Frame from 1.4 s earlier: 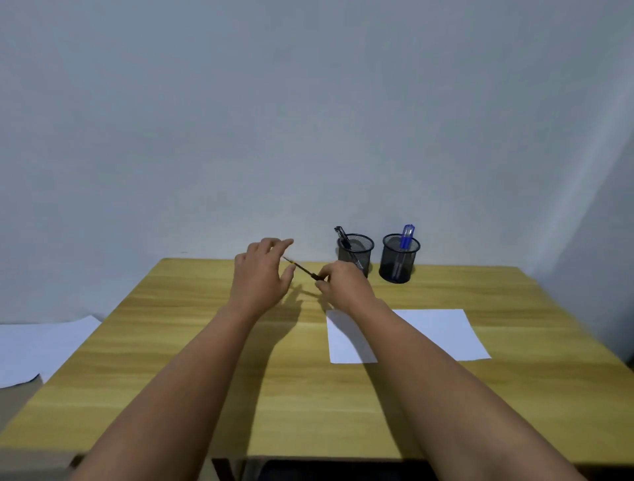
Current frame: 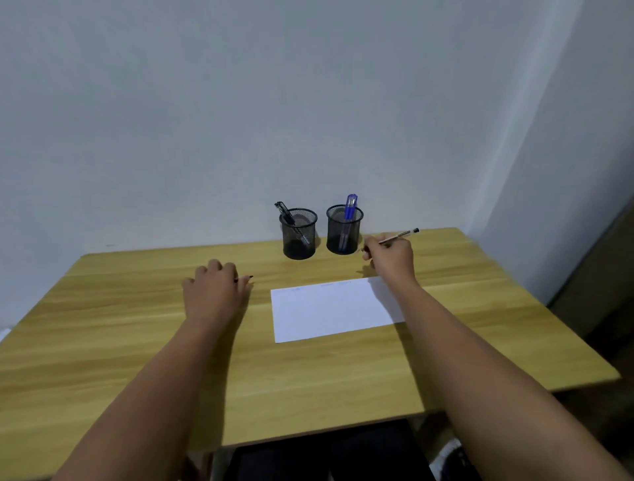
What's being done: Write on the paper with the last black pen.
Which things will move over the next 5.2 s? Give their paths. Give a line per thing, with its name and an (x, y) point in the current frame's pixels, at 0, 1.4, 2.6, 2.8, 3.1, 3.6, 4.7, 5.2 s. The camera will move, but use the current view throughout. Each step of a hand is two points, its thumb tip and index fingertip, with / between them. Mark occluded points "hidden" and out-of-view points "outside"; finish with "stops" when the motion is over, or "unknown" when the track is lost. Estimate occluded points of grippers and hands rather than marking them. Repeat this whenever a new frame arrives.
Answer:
black pen: (390, 239) (379, 269) (384, 269) (383, 268) (384, 268) (387, 267) (386, 267) (400, 264)
left hand: (244, 277)/(230, 279) (284, 310)/(282, 293) stops
right hand: (369, 240)/(366, 250) (355, 270)/(366, 286) (362, 269)/(370, 285) (362, 269)/(372, 285) (364, 269)/(375, 285) (368, 266)/(377, 283) (373, 268)/(382, 283) (379, 262)/(383, 274)

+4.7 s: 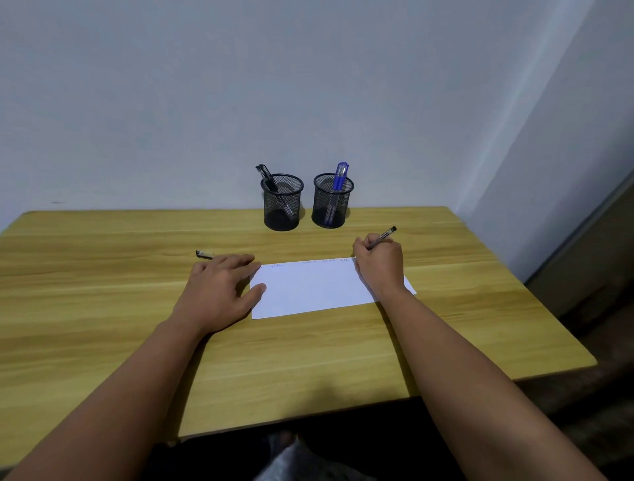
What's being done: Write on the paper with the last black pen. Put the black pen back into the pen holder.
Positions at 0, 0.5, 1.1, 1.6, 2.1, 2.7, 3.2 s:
black pen: (374, 243) (390, 241) (356, 217) (292, 231) (290, 226) (292, 217) (315, 160)
black pen cap: (204, 255) (204, 255) (208, 255) (212, 256) (239, 231) (265, 201) (314, 125)
left hand: (260, 287)/(259, 267) (261, 287)/(259, 266) (229, 252)/(234, 240) (203, 260)/(205, 257) (230, 239)/(237, 238) (254, 189)/(262, 201) (274, 203)/(252, 180)
right hand: (360, 244)/(369, 261) (366, 237)/(371, 250) (323, 209)/(332, 221) (283, 224)/(279, 230) (281, 219)/(286, 226) (287, 222)/(286, 221) (309, 158)/(313, 160)

